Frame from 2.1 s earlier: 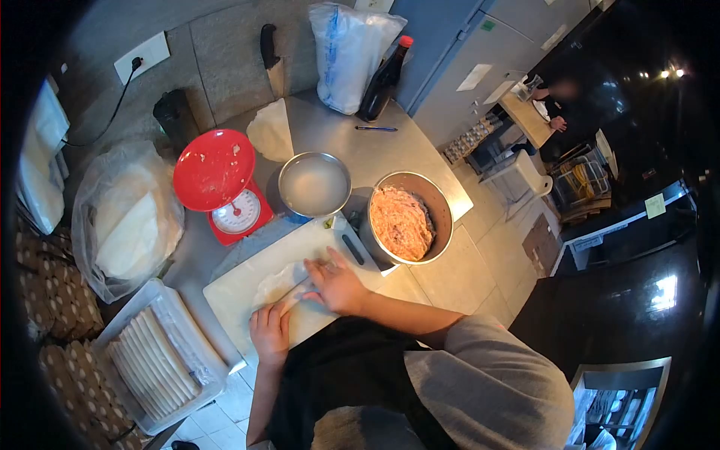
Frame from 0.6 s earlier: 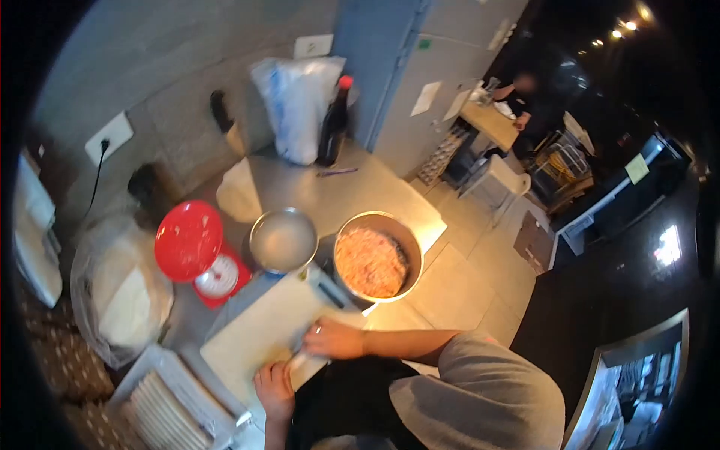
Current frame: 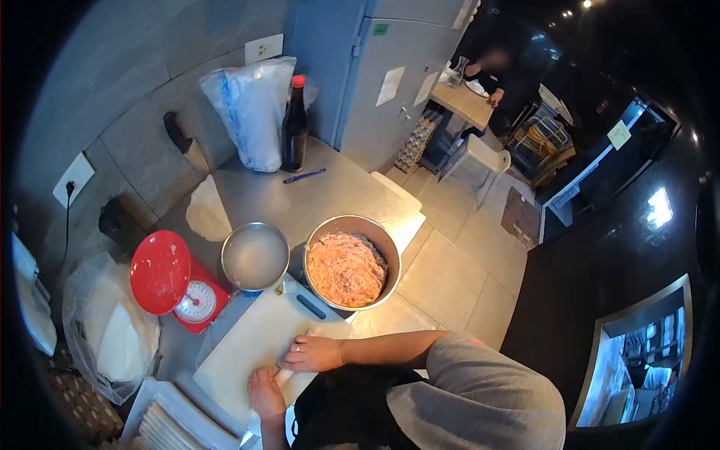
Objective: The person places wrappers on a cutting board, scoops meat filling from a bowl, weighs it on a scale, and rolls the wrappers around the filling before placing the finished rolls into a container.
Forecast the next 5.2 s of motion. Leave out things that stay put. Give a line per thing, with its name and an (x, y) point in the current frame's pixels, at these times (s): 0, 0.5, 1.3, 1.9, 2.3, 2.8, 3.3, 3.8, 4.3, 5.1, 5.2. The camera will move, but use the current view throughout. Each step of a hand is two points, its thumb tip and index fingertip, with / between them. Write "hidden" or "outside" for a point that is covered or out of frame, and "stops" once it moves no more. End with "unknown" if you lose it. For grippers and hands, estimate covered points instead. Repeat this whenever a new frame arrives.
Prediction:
rolled spring roll: (288, 370) (289, 370) (291, 366) (276, 350) (249, 358) (235, 377) (217, 439) (230, 434) (240, 420) (233, 408) (229, 407)
left hand: (271, 372)/(270, 372) (275, 374)/(273, 372) (270, 367)/(269, 366) (229, 339)/(225, 335) (252, 404)/(246, 400) (266, 419)/(249, 410) (227, 429)/(222, 439) (249, 420)/(240, 416) (270, 405)/(260, 415) (246, 382)/(236, 392) (234, 380)/(228, 392)
right hand: (300, 367)/(282, 364) (302, 368)/(286, 366) (301, 367)/(290, 365) (281, 370)/(267, 361) (262, 357)/(247, 346) (249, 380)/(237, 371) (254, 446)/(232, 427) outside/(231, 436) (257, 432)/(233, 412) (271, 443)/(234, 414) (257, 437)/(227, 411)

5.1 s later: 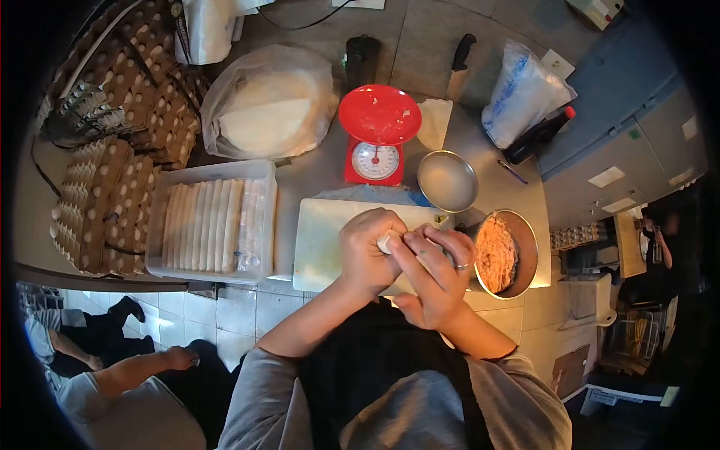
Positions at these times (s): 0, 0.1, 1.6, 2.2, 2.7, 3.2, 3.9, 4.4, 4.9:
rolled spring roll: (388, 242) (382, 238) (372, 224) (373, 223) (388, 228) (384, 224) (366, 237) (370, 246) (360, 264)
left hand: (416, 238)/(400, 236) (408, 227)/(390, 229) (394, 236)/(380, 235) (398, 232)/(383, 231) (410, 243)/(395, 240) (406, 224)/(387, 226) (362, 201)/(349, 199) (340, 243)/(336, 236) (233, 227)/(233, 218)
right hand: (384, 295)/(392, 245) (375, 281)/(384, 238) (377, 269)/(377, 232) (402, 243)/(387, 216) (404, 240)/(393, 227) (381, 268)/(381, 232) (383, 268)/(383, 226) (395, 259)/(389, 249) (361, 272)/(354, 261)

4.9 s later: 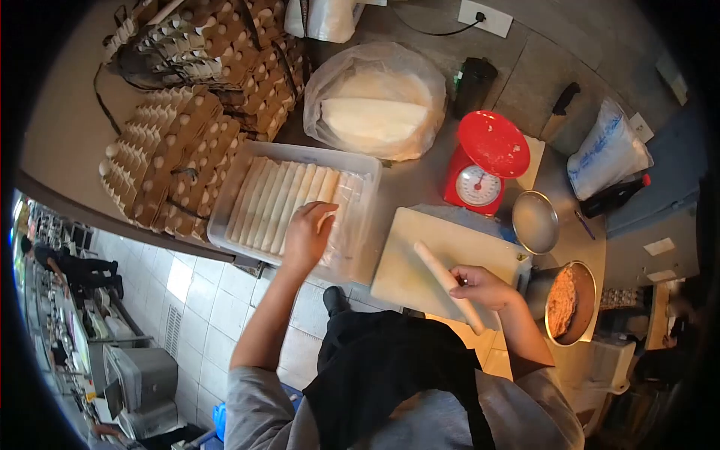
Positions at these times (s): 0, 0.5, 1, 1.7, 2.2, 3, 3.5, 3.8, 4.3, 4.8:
rolled spring roll: (449, 286) (336, 210) (324, 228) (330, 221) stops
thin round pastry wrapper: (374, 118) (374, 118) (374, 118) (374, 118) (367, 122) (386, 116) (449, 266) (487, 295) (446, 286) (455, 281)
left hand: (331, 219)/(333, 209) (316, 209)/(320, 204) (336, 185)/(339, 181) (335, 210)/(343, 177) (329, 221)/(339, 187) (335, 212)/(343, 173) (434, 243)/(447, 242) (482, 280)/(488, 276) (408, 260)/(408, 239) (440, 263)/(445, 244)
right hand: (449, 294)/(443, 282) (321, 209)/(332, 198) (324, 244)/(344, 209) (333, 222)/(344, 197) (370, 123)/(365, 108) (393, 83)/(399, 83) (451, 287)/(476, 268) (485, 302)/(483, 290) (494, 274)/(493, 271) (482, 286)/(489, 261)

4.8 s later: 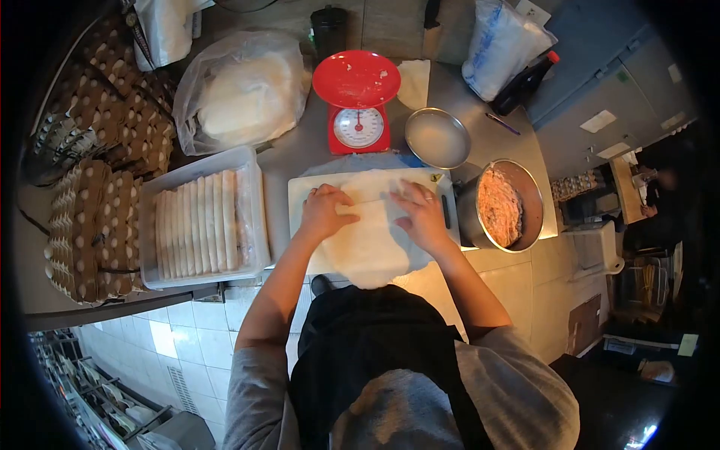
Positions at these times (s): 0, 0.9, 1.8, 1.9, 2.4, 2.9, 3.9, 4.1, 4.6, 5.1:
thin round pastry wrapper: (371, 228) (395, 269) (361, 214) (364, 208) (371, 208) stops
handful of minced meat filling: hidden hidden hidden hidden hidden (489, 220) (347, 76) (351, 76) stops
left hand: (350, 217)/(346, 196) (207, 81)/(182, 70) (314, 214)/(313, 198) (310, 211)/(308, 194) (481, 204)/(473, 186) (484, 178)/(480, 170) (318, 222)/(307, 206) (316, 221)/(306, 204) (318, 225)/(308, 206) (332, 220)/(325, 203)
right hand: (401, 222)/(395, 195) (400, 259)/(402, 254) (422, 221)/(415, 206) (426, 223)/(418, 207) (494, 197)/(493, 197) (483, 233)/(479, 214) (353, 84)/(337, 71) (349, 63)/(344, 54) (464, 117)/(477, 119) (466, 211)/(468, 211)

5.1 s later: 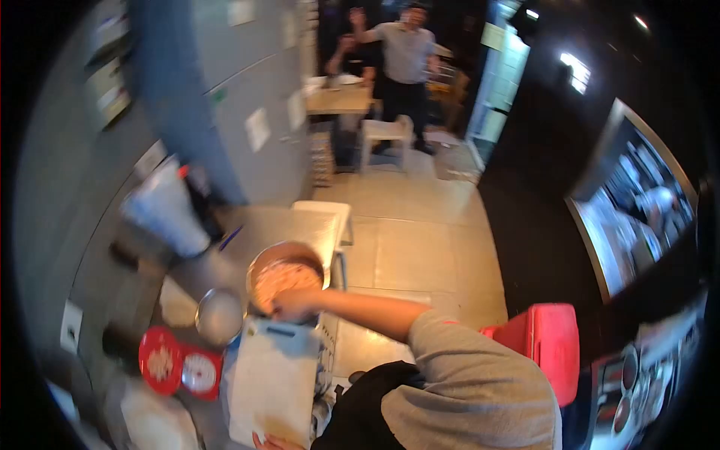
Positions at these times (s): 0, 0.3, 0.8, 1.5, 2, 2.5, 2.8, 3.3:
handful of minced meat filling: (160, 362) (160, 362) (160, 362) (160, 362) (160, 362) (160, 362) (159, 362) (182, 383)
small pinch of minced meat filling: hidden hidden hidden (224, 296) (132, 337) (142, 355) hidden hidden
left hand: (264, 421)/(252, 419) (278, 377)/(264, 373) (288, 367)/(275, 362) (265, 413)/(253, 408) (263, 440)/(251, 441) stops
right hand: (275, 323)/(279, 317) (270, 318)/(268, 315) (267, 310)/(268, 310) (221, 299)/(220, 301) (133, 339)/(127, 335) (141, 355)/(137, 353) (148, 370)/(140, 359) (197, 389)/(177, 391)

